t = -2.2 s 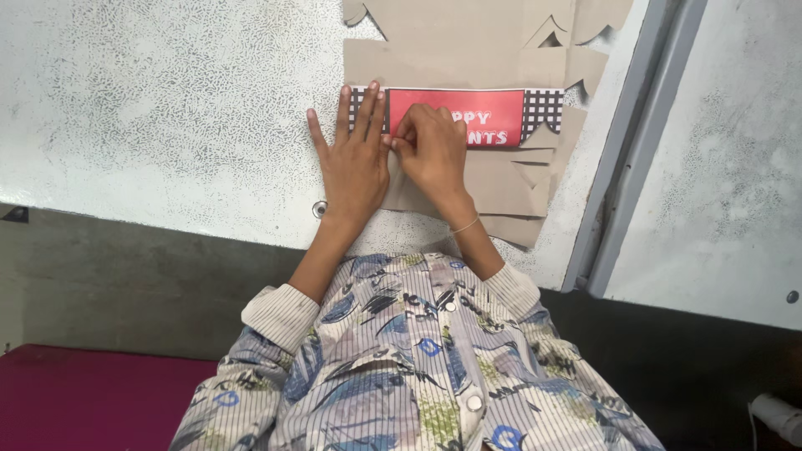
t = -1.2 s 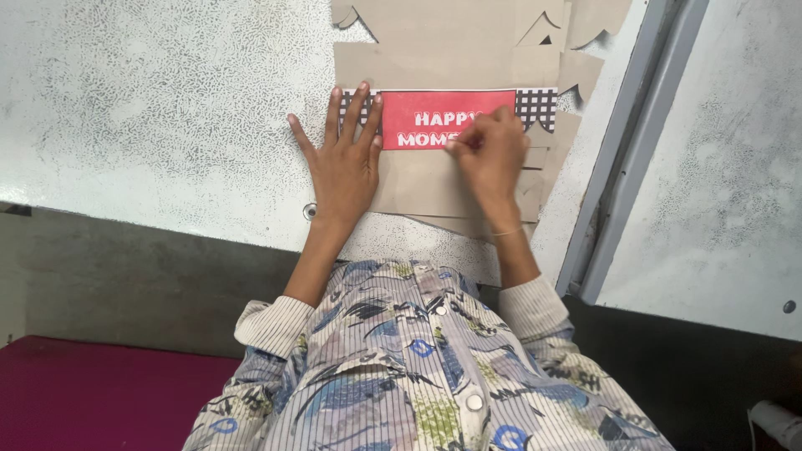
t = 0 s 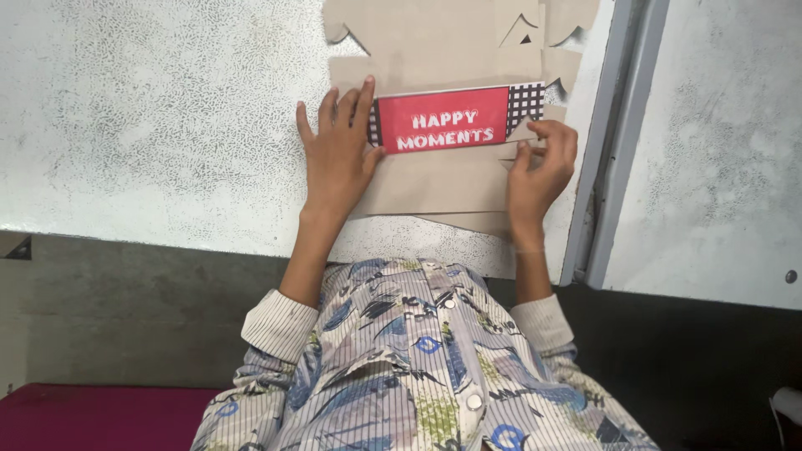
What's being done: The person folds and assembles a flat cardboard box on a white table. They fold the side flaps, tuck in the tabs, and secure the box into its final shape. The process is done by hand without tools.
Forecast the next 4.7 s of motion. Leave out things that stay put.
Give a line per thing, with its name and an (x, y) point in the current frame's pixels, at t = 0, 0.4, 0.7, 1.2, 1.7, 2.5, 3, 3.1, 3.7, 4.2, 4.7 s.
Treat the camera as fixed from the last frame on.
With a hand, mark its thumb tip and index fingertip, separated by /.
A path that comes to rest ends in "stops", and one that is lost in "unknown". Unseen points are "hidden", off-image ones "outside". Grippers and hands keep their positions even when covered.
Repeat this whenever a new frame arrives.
die-cut cardboard box blank with red and checkered Happy Moments print: (436, 63) (443, 78) (442, 80) (441, 79) (459, 81) (501, 83) (482, 56) (486, 55) (477, 54) (485, 57) (490, 58)
left hand: (383, 151)/(369, 81) (387, 221)/(409, 203) (403, 222)/(395, 183) (377, 217)/(368, 246) (396, 226)/(383, 174) (459, 88)/(460, 47) (438, 22)/outside (443, 58)/(454, 14) (438, 123)/(445, 80) (432, 122)/(450, 84) (428, 127)/(435, 84)
right hand: (523, 146)/(530, 128) (479, 194)/(484, 176) (469, 200)/(473, 194) (540, 173)/(570, 168) (556, 200)/(598, 159) (487, 182)/(515, 133) (432, 163)/(461, 105) (430, 159)/(461, 101) (427, 180)/(455, 117) (431, 191)/(437, 138) (441, 152)/(453, 140)

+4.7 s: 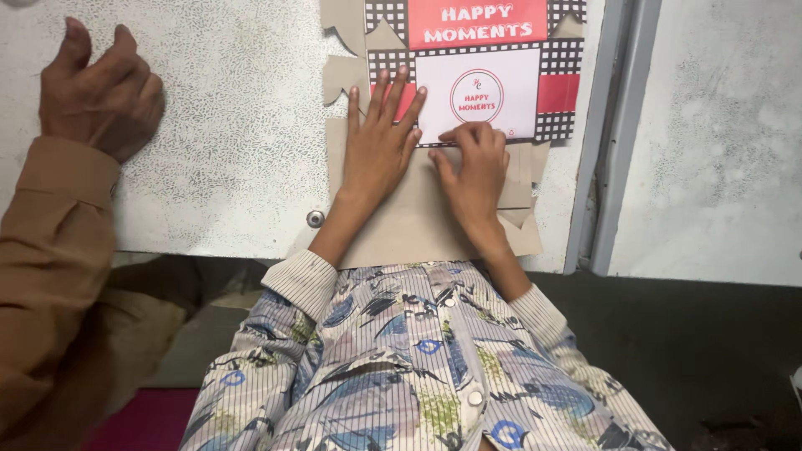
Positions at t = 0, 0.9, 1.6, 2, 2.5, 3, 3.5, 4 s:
die-cut cardboard box blank with red and checkered Happy Moments print: (476, 56) (479, 49) (484, 53) (486, 54) (489, 54) (487, 51) (493, 47) (490, 69)
left hand: (418, 130)/(422, 87) (417, 129)/(428, 86) (417, 128)/(426, 84) (417, 130)/(428, 86) (420, 129)/(431, 85) (422, 125)/(433, 83) (419, 59)/(375, 1) (417, 102)/(404, 63)
right hand: (432, 156)/(445, 142) (524, 131)/(535, 136) (419, 172)/(419, 136) (415, 182)/(419, 147) (470, 169)/(465, 145) (531, 159)/(532, 137) (518, 155)/(544, 123) (471, 152)/(504, 120)

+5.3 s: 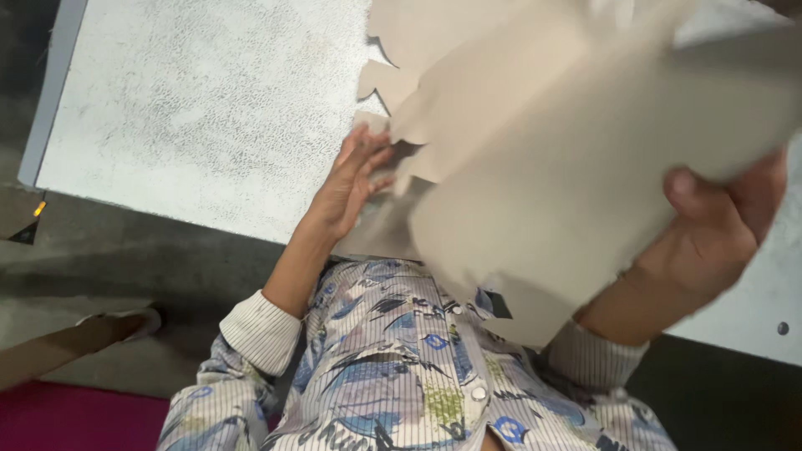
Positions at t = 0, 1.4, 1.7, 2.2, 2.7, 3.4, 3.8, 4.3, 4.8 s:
die-cut cardboard box blank with red and checkered Happy Moments print: (576, 150) (477, 153) (477, 151) (474, 149) (478, 146) (476, 150) (476, 141) (475, 153) (453, 131)
left hand: (368, 142)/(365, 126) (396, 204)/(404, 162) (395, 178)/(385, 144) (378, 201)/(367, 175) (368, 211)/(365, 187) (384, 205)/(373, 177) (379, 200)/(371, 174) (402, 228)/(381, 172) (327, 166)/(339, 173)
right hand: (673, 178)/(704, 111) (436, 128)/(446, 94) (391, 131)/(375, 113) (357, 154)/(375, 129) (350, 160)/(375, 152) (383, 98)/(412, 97) (444, 12)/(473, 17) (475, 142)/(492, 121) (420, 232)/(442, 163)

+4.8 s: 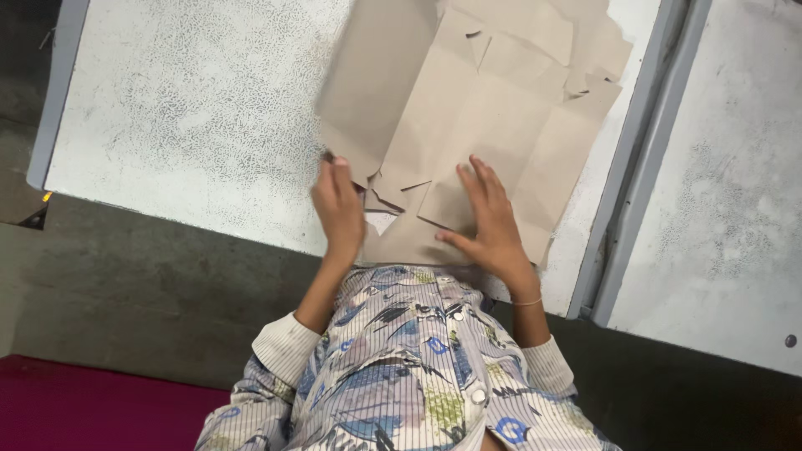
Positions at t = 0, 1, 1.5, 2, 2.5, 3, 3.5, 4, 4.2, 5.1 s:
die-cut cardboard box blank with red and checkered Happy Moments print: (476, 132) (444, 112) (445, 110) (435, 115) (430, 113) (417, 104) (415, 94) (407, 103) (406, 101) (395, 96)
left hand: (345, 160)/(356, 167) (457, 173)/(442, 156) (450, 159)/(449, 102) (437, 162)/(457, 125) (422, 160)/(448, 124) (460, 190)/(471, 152) (506, 185)/(487, 151) (496, 179)/(479, 164) (492, 174)/(478, 163) (503, 171)/(480, 96)
right hand: (436, 233)/(464, 163) (482, 154)/(500, 157) (442, 177)/(451, 180) (470, 185)/(486, 190) (505, 215)/(520, 198) (527, 195)/(523, 191) (522, 160)/(528, 159) (500, 185)/(511, 187) (488, 185)/(502, 189) (491, 185)/(530, 160)

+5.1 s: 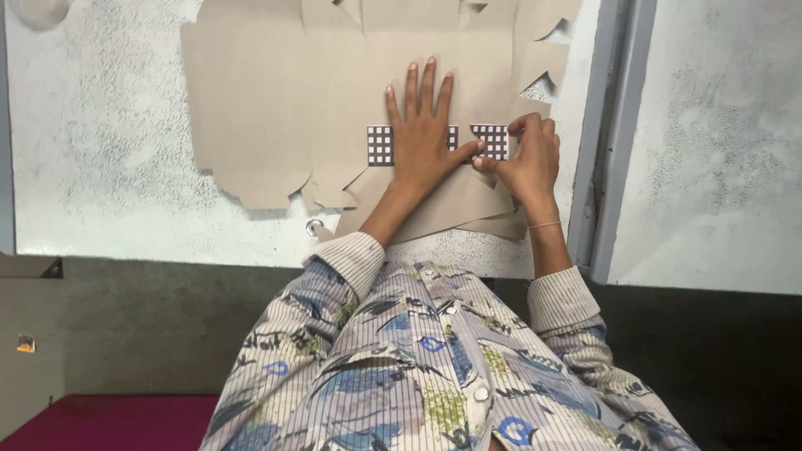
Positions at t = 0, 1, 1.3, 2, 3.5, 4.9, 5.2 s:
die-cut cardboard box blank with red and checkered Happy Moments print: (357, 88) (357, 90) (365, 85) (476, 104) (467, 92) (468, 96) (459, 94)
left hand: (484, 148)/(447, 71) (380, 174)/(377, 132) (342, 222)/(338, 172) (454, 188)/(462, 174) (483, 148)/(480, 94) (470, 134)/(462, 67) (477, 136)/(449, 78)
right hand: (476, 164)/(514, 130) (523, 145)/(519, 110) (422, 142)/(408, 112) (554, 138)/(544, 134) (501, 138)/(508, 146) (459, 167)/(472, 171) (454, 191)/(459, 196)

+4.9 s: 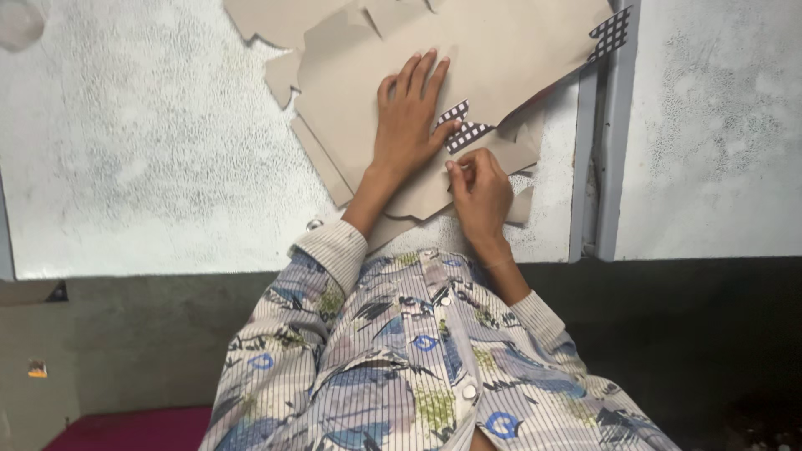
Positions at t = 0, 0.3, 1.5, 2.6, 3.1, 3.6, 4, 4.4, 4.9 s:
die-cut cardboard box blank with red and checkered Happy Moments print: (451, 88) (442, 87) (439, 82) (434, 84) (435, 79) (439, 85) (441, 83) (422, 80) (435, 81)
left hand: (458, 126)/(442, 59) (464, 129)/(430, 72) (437, 177)/(448, 145) (433, 172)/(459, 141) (434, 171)/(459, 142) (445, 167)/(464, 140) (446, 162)/(468, 135) (437, 166)/(441, 122) (340, 112)/(322, 89)
right hand: (448, 162)/(463, 165) (445, 186)/(451, 191) (452, 195)/(451, 154) (430, 209)/(446, 162) (476, 144)/(484, 151) (458, 167)/(463, 173) (426, 203)/(436, 205) (446, 179)/(474, 159) (433, 200)/(470, 149)

